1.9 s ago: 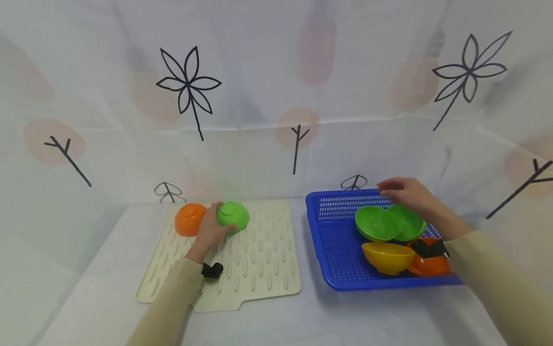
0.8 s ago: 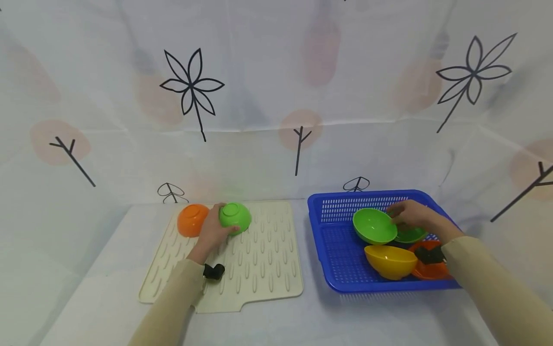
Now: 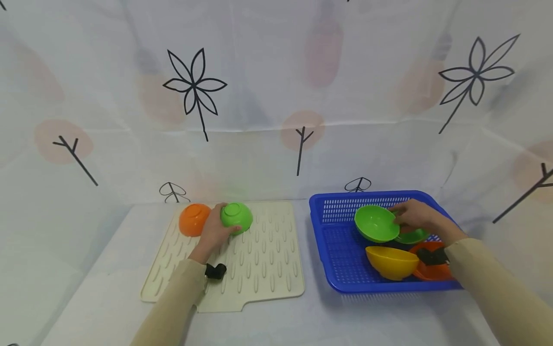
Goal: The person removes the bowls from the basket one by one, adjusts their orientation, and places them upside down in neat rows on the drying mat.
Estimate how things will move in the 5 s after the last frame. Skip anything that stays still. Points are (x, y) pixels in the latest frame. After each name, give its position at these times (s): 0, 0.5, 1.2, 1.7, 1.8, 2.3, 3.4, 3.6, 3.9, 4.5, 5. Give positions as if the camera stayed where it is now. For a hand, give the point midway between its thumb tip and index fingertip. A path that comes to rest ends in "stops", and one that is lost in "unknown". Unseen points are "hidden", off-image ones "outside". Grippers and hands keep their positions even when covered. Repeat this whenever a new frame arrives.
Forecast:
green plastic bowl: (377, 224) (382, 211) (367, 219) (348, 235) (341, 239) (320, 248) (280, 251) stops
left hand: (240, 216) (240, 217) (240, 215) (240, 215) (240, 214) (242, 212) (273, 251) (275, 255) (276, 254) (277, 254) (272, 251)
right hand: (401, 219) (405, 206) (390, 211) (368, 222) (362, 224) (340, 232) (304, 238) stops

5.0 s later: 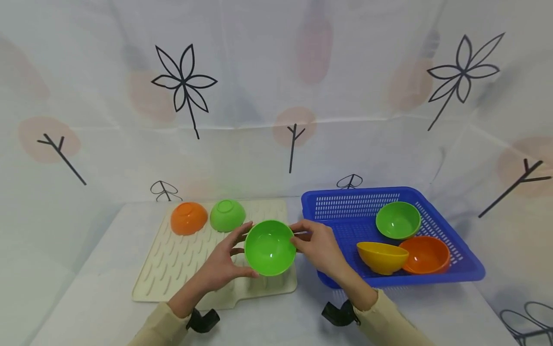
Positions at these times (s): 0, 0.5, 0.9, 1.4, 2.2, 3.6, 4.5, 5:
green plastic bowl: (270, 248) (271, 248) (270, 248) (265, 246) (265, 245) (260, 248) (255, 241) (253, 235)
left hand: (264, 249) (262, 250) (261, 250) (258, 251) (261, 251) (260, 247) (258, 242) (257, 236)
right hand: (296, 237) (300, 243) (300, 241) (293, 238) (290, 237) (285, 238) (279, 240) (275, 239)

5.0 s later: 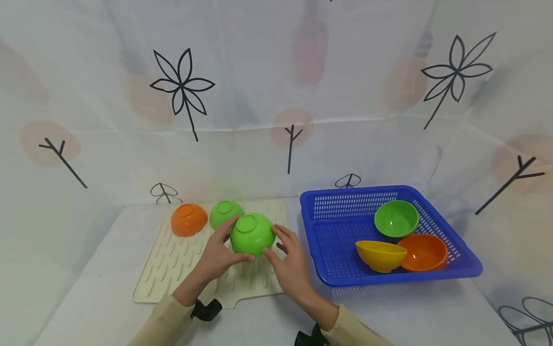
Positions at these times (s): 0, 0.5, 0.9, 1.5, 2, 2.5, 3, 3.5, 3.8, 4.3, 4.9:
green plastic bowl: (252, 235) (257, 230) (260, 221) (265, 216) stops
left hand: (256, 236) (261, 227) (264, 218) (269, 213) (272, 209) (269, 208) stops
right hand: (274, 238) (278, 229) (281, 221) (284, 219) (286, 219) (283, 219) (283, 222) (281, 226) (276, 225) (277, 219) (326, 185)

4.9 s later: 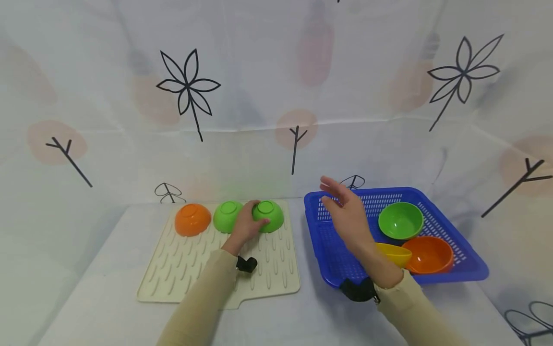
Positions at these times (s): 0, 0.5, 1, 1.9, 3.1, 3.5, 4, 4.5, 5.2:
green plastic bowl: (401, 221) (401, 221) (401, 221) (393, 223) (362, 227) (348, 237) (329, 244) (301, 250) (283, 251)
right hand: (331, 186) (404, 167) (428, 193) (420, 212) (380, 212) (366, 222) (348, 227) (322, 232) (306, 234)

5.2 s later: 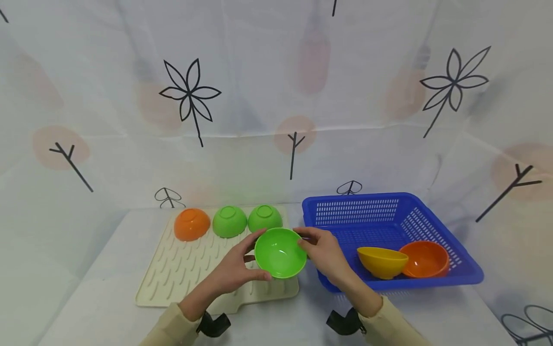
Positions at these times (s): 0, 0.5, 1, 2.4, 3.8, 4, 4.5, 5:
green plastic bowl: (281, 253) (277, 253) (277, 250) (271, 244) (269, 252) stops
left hand: (278, 252) (274, 252) (273, 251) (264, 248) (270, 254) stops
right hand: (304, 237) (300, 238) (301, 237) (302, 235) (292, 244) stops

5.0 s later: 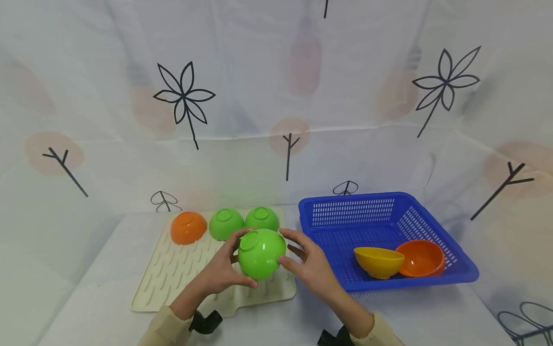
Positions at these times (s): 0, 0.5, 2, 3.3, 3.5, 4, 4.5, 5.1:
green plastic bowl: (261, 254) (260, 257) (186, 268) (180, 266) stops
left hand: (264, 256) (263, 259) (193, 265) (184, 266) stops
right hand: (286, 245) (276, 252) (207, 280) (224, 256) (238, 247) (296, 218) (364, 199) (375, 231)

